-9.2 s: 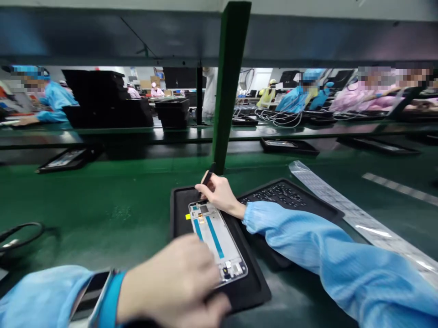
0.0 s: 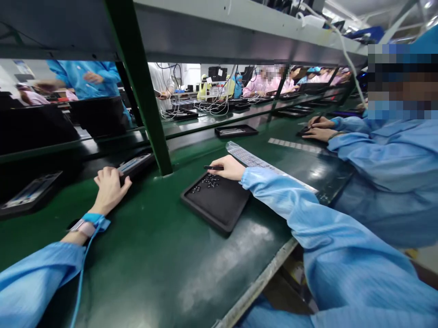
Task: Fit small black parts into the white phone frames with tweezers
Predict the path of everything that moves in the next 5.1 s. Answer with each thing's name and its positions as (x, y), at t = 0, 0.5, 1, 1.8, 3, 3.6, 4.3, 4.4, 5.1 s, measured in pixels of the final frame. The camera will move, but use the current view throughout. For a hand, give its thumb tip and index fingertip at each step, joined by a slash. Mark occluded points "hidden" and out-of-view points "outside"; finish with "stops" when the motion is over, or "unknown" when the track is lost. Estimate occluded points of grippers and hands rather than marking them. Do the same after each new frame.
black tweezers: (215, 168) (203, 187) (202, 187) (184, 186) (151, 208) (148, 213) (147, 220) (147, 217) (153, 191)
black tray with white phone frame: (131, 167) (140, 251) (166, 254) (168, 258) stops
left hand: (129, 178)/(123, 175) (187, 281)/(187, 252) (219, 302)/(220, 261) (132, 210)/(136, 218) (144, 215)/(144, 217) (141, 218)/(144, 219) (143, 219)/(145, 221) (142, 220)/(145, 222) (149, 225)/(150, 229)
right hand: (210, 171)/(210, 171) (200, 190)/(198, 190) (199, 191)/(201, 191) (183, 191)/(183, 190) (152, 212)/(150, 212) (153, 217)/(150, 215) (148, 221)/(154, 217) (150, 219)/(154, 217) (144, 202)/(150, 208)

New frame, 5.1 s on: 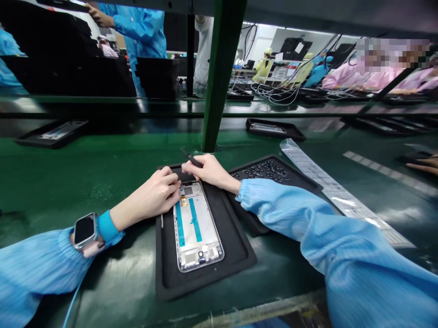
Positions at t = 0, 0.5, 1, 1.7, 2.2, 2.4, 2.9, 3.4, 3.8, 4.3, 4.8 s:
black tweezers: (192, 160) (195, 163) (190, 162) (191, 162) (195, 158) (203, 183) (200, 183) (195, 191) (193, 192) (201, 179) (191, 196)
left hand: (182, 190)/(180, 194) (177, 181)/(175, 191) (176, 181)/(174, 190) (176, 180)/(175, 189) stops
right hand: (183, 168)/(185, 175) (179, 167)/(185, 170) (179, 172)/(184, 171) (181, 170)/(185, 171) (182, 171)/(187, 172) (189, 196)/(193, 192) (189, 204)/(193, 195) (185, 209)/(189, 201) (183, 211)/(186, 203) (189, 199)/(194, 193) (185, 220)/(185, 211)

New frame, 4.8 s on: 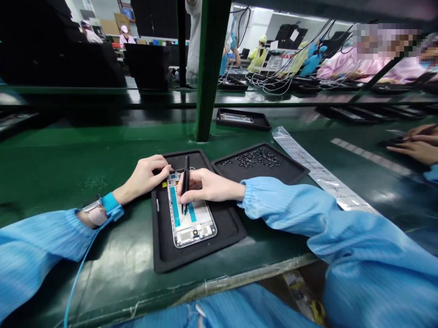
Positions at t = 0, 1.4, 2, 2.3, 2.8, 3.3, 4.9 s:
black tweezers: (185, 182) (198, 174) (197, 178) (218, 186) (233, 208) (237, 176) (253, 155)
small blue film scrap: (185, 210) (201, 207) (200, 206) (201, 208) (201, 208) hidden hidden
right hand: (180, 205)/(179, 196) (189, 195)/(195, 186) (186, 195)/(191, 189) (202, 209)/(207, 196) (211, 224)/(218, 213) (217, 187)/(223, 183) (224, 166)/(231, 167)

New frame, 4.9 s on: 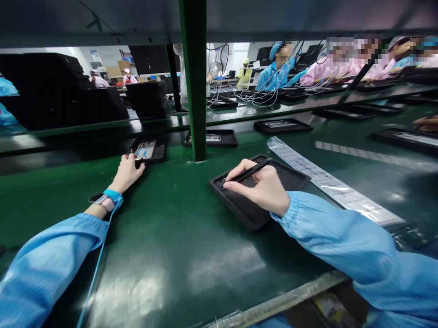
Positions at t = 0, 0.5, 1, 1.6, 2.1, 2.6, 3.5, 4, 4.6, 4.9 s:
black tweezers: (249, 172) (270, 155) (267, 156) (252, 155) (227, 174) (225, 174) (190, 179) (187, 180) (190, 179) (191, 178)
black tray with white phone frame: (211, 138) (210, 136) (189, 139) (164, 194) (168, 200) (199, 243) (201, 256) stops
right hand: (223, 186)/(230, 185) (242, 162)/(248, 166) (242, 162)/(248, 167) (242, 154)/(246, 165) (223, 180)/(221, 179) (222, 180)/(223, 180) (182, 194)/(184, 197) (178, 195)/(180, 193) (178, 189)/(179, 189) (181, 188)/(182, 191)

